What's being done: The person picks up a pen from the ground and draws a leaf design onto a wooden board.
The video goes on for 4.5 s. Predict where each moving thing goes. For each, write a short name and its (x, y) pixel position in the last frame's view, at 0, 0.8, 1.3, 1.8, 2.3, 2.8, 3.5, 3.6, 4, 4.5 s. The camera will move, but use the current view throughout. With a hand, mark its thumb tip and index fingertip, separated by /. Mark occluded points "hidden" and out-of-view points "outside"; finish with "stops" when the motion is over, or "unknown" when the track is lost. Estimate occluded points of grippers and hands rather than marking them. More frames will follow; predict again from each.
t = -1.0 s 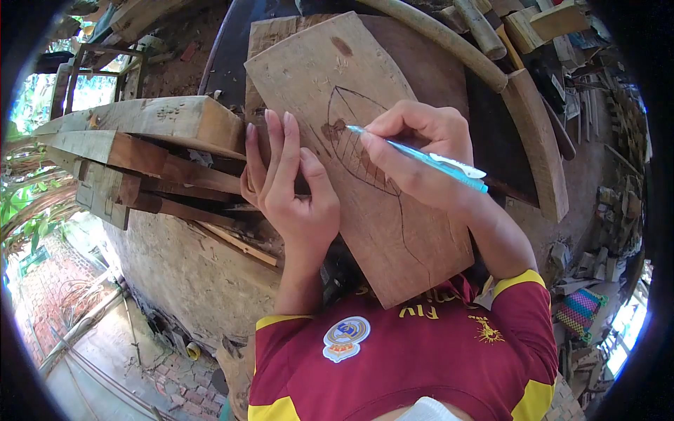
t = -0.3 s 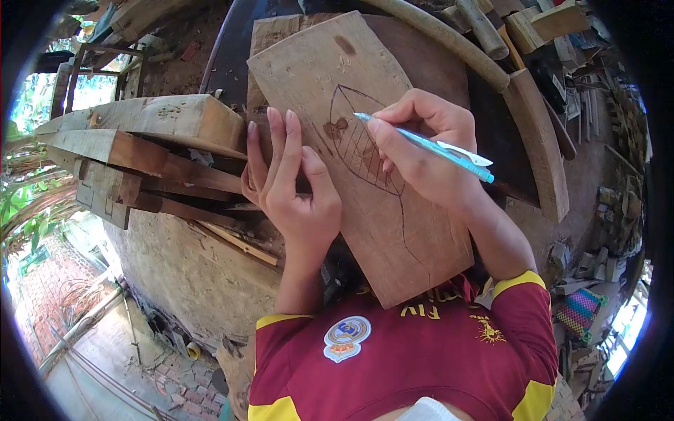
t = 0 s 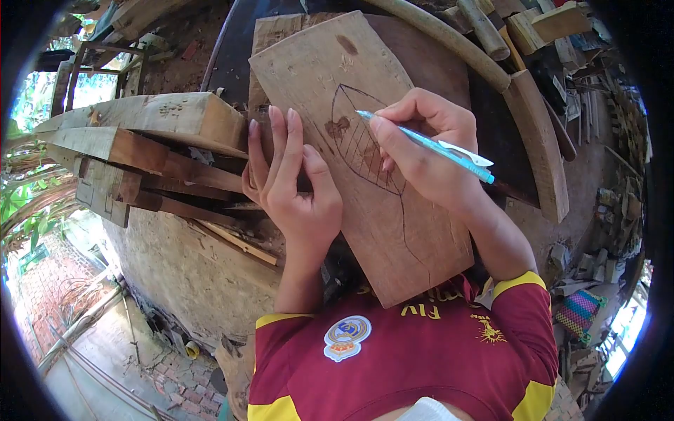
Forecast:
light blue pen: (426, 145) (424, 147) (425, 141) (420, 164) (422, 165) (422, 163) (431, 147) (429, 151) (433, 142) (425, 145)
left hand: (306, 151)/(293, 111) (306, 152)/(294, 111) (325, 161)/(311, 126) (332, 164)/(318, 129) (332, 165)/(317, 127) unknown

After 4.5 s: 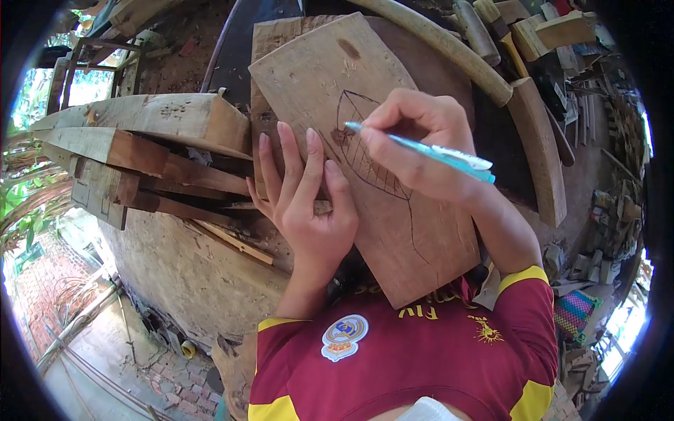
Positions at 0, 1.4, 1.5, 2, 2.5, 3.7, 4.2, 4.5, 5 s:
light blue pen: (420, 149) (420, 154) (421, 151) (425, 144) (428, 141) (420, 138) (414, 129) (410, 128) (406, 123)
right hand: (368, 132)/(378, 135) (370, 134)/(380, 137) (373, 130)/(382, 133) (376, 120)/(385, 126) (374, 122)/(381, 128) (369, 118)/(378, 118) (361, 117)/(368, 115) (359, 114)/(367, 112) (357, 107)/(364, 108)

